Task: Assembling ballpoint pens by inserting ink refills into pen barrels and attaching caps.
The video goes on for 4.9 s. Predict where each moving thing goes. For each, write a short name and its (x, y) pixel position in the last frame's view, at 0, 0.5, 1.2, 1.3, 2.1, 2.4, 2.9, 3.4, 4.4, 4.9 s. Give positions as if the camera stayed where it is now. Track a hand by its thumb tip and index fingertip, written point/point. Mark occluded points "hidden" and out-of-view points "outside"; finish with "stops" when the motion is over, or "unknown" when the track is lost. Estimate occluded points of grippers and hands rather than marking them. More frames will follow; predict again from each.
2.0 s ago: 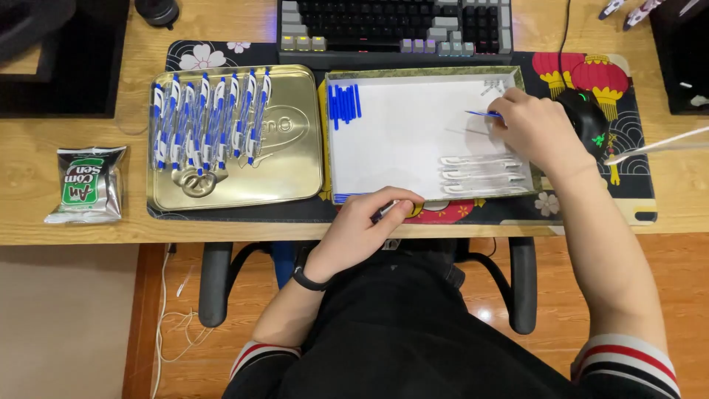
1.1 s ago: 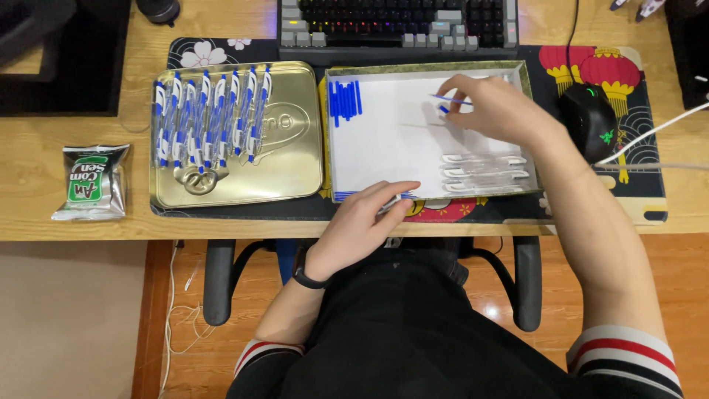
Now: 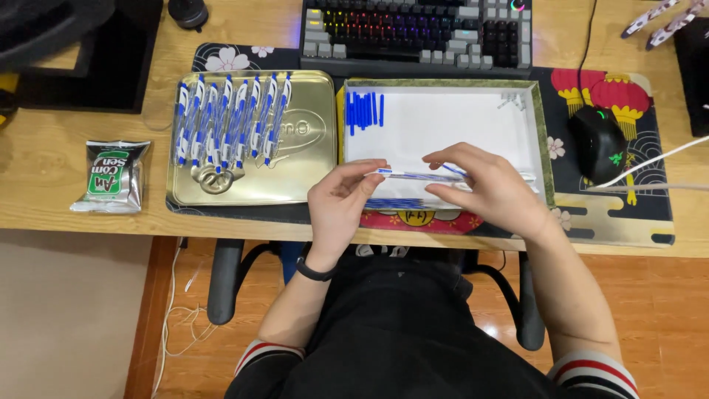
blue ink refill: (453, 171) (496, 161) (651, 89) (561, 116) (531, 99) (517, 109) (515, 134) (514, 144) (502, 150) (513, 159)
clear pen barrel with white clip: (419, 175) (449, 165) (594, 67) (526, 109) (520, 90) (506, 94) (494, 114) (479, 144) (486, 148) (489, 165)
blue ink refill: hidden (432, 174) (451, 139) (452, 125) (417, 168) (432, 170) (415, 190) stops
left hand: (380, 175)/(378, 166) (410, 188)/(411, 171) (402, 183)/(411, 167) (402, 179)/(411, 164) (374, 187)/(373, 187) (413, 223)/(406, 197) (404, 220)/(400, 200) (402, 223)/(402, 197) (400, 218)/(403, 198) (398, 218)/(402, 198)
right hand: (430, 188)/(425, 160) (436, 180)/(434, 164) (574, 76)/(558, 72) (522, 103)/(500, 102) (523, 110)/(540, 121) (509, 110)/(515, 136) (507, 138)/(508, 142) (503, 151)/(508, 146) (511, 153)/(506, 150) (508, 166)/(506, 162)

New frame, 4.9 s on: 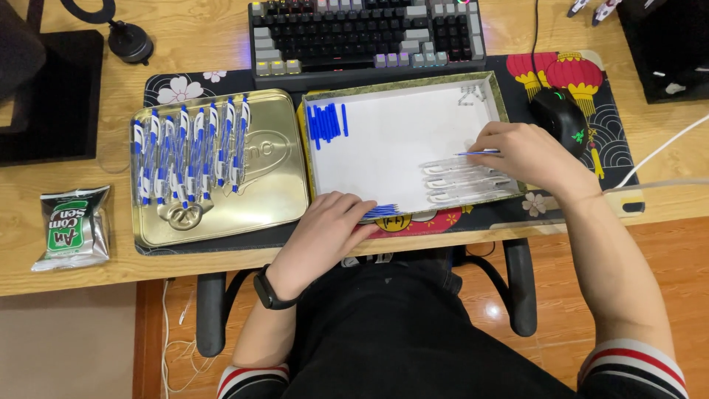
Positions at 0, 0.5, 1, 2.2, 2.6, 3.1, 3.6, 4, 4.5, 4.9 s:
blue ink refill: (479, 153) (569, 103) (558, 110) (559, 136) (585, 168) (406, 260) (447, 267) (463, 265) (466, 249) (481, 235)
clear pen barrel with white clip: (456, 162) (471, 171) stops
clear pen barrel with white clip: (240, 143) (240, 143) (240, 143) (240, 144) (261, 138) (365, 198) (398, 213) (401, 225) (408, 243) (415, 239)
black computer mouse: (561, 121) (557, 121) (558, 116) (575, 128) (578, 140) stops
left hand: (373, 230)/(375, 208) (361, 212)/(361, 189) (235, 184)/(212, 165) (223, 171)/(228, 146) (270, 178)/(256, 139) (372, 206)/(361, 189) (398, 224)/(399, 210) (408, 233)/(404, 221) (415, 246)/(414, 234) (417, 251)/(417, 234)
right hand: (475, 160)/(473, 156) (568, 102)/(570, 90) (564, 109)/(563, 91) (562, 129)/(577, 104) (589, 143)/(568, 140) (391, 237)/(379, 281) (418, 253)/(422, 239) (424, 239)/(422, 234) (424, 242)/(415, 237) (447, 235)/(425, 237)

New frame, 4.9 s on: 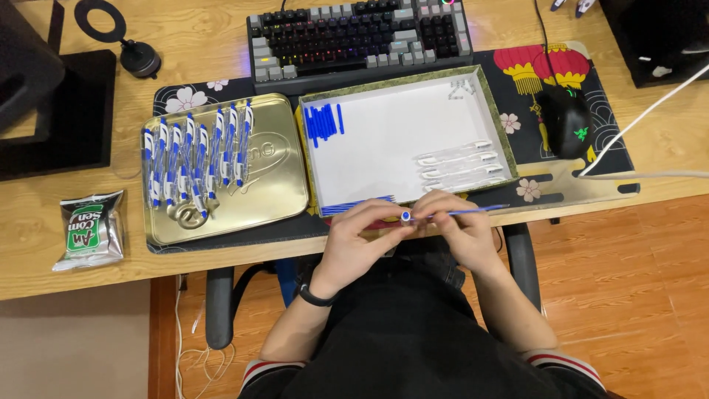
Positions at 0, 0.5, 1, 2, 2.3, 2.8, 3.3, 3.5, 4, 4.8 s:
blue ink refill: (468, 211) (455, 206) (445, 163) (302, 131) (341, 119) (413, 178) (447, 116) (529, 75) (464, 113) (454, 91)
clear pen barrel with white clip: (405, 217) (406, 215) (397, 209) (407, 226) (375, 210) (368, 181) (403, 131) (473, 85) (446, 104) (452, 88)
blue pen plunger: hidden (419, 210) (409, 188) (319, 120) (335, 119) stops
blue ink refill: hidden hidden hidden hidden hidden hidden (364, 187) (373, 166) (373, 152) (368, 185)
left hand: (409, 230)/(408, 212) (410, 225)/(407, 207) (398, 222)/(401, 212) (401, 238)/(408, 225) (379, 212)/(377, 180) (350, 183)/(343, 170) (371, 190)/(372, 186) (364, 187)/(364, 181) (352, 181)/(353, 167) (369, 207)/(362, 185)
right hand: (435, 212)/(416, 216) (412, 211)/(413, 201) (411, 175)/(405, 176) (321, 132)/(314, 127) (333, 128)/(330, 126) (399, 199)/(383, 179) (399, 137)/(403, 125) (468, 86)/(466, 86) (422, 121)/(417, 121) (465, 104)/(483, 116)

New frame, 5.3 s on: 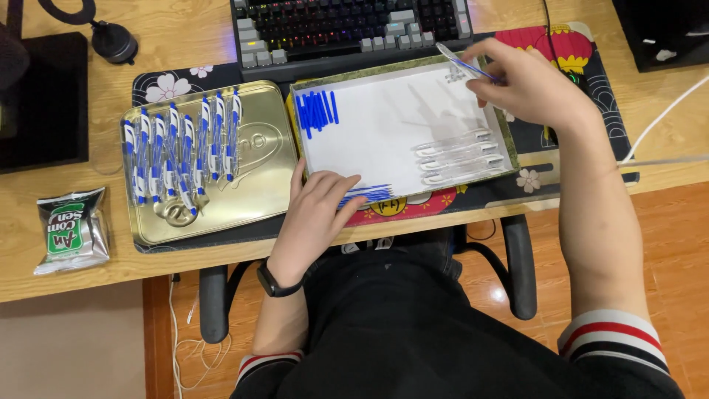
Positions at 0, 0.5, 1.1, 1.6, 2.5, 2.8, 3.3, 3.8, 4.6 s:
blue ink refill: (476, 70) (446, 104) (440, 116) (454, 107) (459, 131) (463, 129) (495, 159) (479, 170) (437, 231)
clear pen barrel with white clip: (456, 62) (442, 108) (447, 137) stops
clear pen barrel with white clip: (233, 135) (233, 135) (233, 135) (235, 130) (387, 156) (388, 163) (420, 180) (393, 200) (375, 194)
left hand: (363, 202)/(358, 178) (360, 200)/(357, 180) (304, 180)/(300, 163) (253, 172)/(242, 169) (339, 175)/(338, 169) (341, 175)/(342, 168) (388, 204)/(394, 193) (399, 217)/(393, 196) (381, 200)/(374, 191)
right hand: (471, 86)/(465, 64) (446, 113)/(444, 103) (440, 134)/(442, 125) (445, 123)/(448, 114) (432, 137)/(425, 122) (438, 137)/(430, 129) (445, 157)/(439, 154) (449, 167)/(412, 168) (403, 209)/(394, 198)

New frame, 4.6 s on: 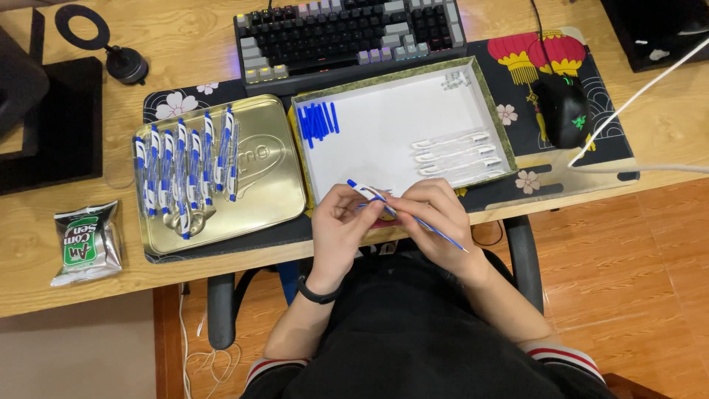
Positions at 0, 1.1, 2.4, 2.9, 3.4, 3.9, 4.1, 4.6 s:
blue ink refill: (432, 229) (430, 205) (322, 117) (377, 156) (443, 144) (505, 85) (430, 123) (531, 50)
clear pen barrel with white clip: (372, 196) (388, 217) (400, 223) (358, 192) (391, 161) (455, 83) (402, 100) (511, 45)
blue ink refill: hidden hidden hidden hidden (328, 202) (338, 156) (339, 153) (332, 165)
left hand: (378, 202)/(371, 193) (406, 223)/(395, 209) (409, 232)/(414, 215) (357, 194)/(349, 160) (362, 197)/(369, 191) (353, 190)/(359, 181) (352, 187)/(356, 180) (325, 183)/(332, 172)
right hand: (398, 209)/(389, 199) (392, 208)/(385, 202) (347, 124)/(341, 113) (366, 166)/(361, 179) (395, 167)/(390, 149) (463, 72)/(450, 79) (390, 122)/(376, 119) (481, 53)/(477, 59)

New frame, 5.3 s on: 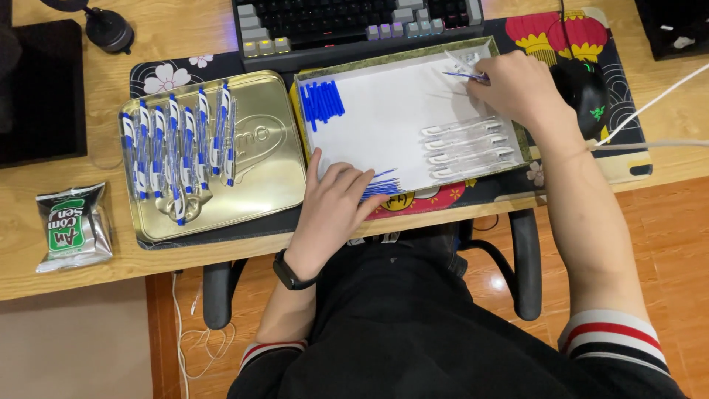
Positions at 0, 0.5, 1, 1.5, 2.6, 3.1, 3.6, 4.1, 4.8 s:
blue ink refill: (465, 75) (484, 70) (476, 80) (461, 88) (455, 104) (461, 106) (474, 97) (486, 203) (472, 251)
clear pen barrel with white clip: (462, 65) (475, 53) (454, 89) (450, 83) (446, 103) (454, 120) (459, 124) stops
blue ink refill: (379, 175) (380, 185) (372, 191) (372, 191) (372, 191) (372, 191) (372, 191) hidden hidden
blue and clear ballpoint pen: (230, 141) (230, 141) (230, 141) (230, 141) (230, 141) (232, 133) (239, 136) (419, 196) (405, 211)
left hand: (386, 200)/(372, 175) (384, 206)/(371, 181) (382, 204)/(374, 178) (380, 205)/(374, 183) (364, 198)/(364, 170) (243, 156)/(234, 149) (234, 161)/(223, 142) (380, 207)/(391, 185) (398, 211)/(396, 186)
right hand: (473, 81)/(490, 90) (473, 76)/(518, 83) (471, 104)/(471, 88) (469, 93)/(464, 81) (470, 108)/(469, 100) (466, 115)/(468, 110) (474, 104)/(471, 100) (436, 197)/(435, 191) (431, 229)/(420, 217)

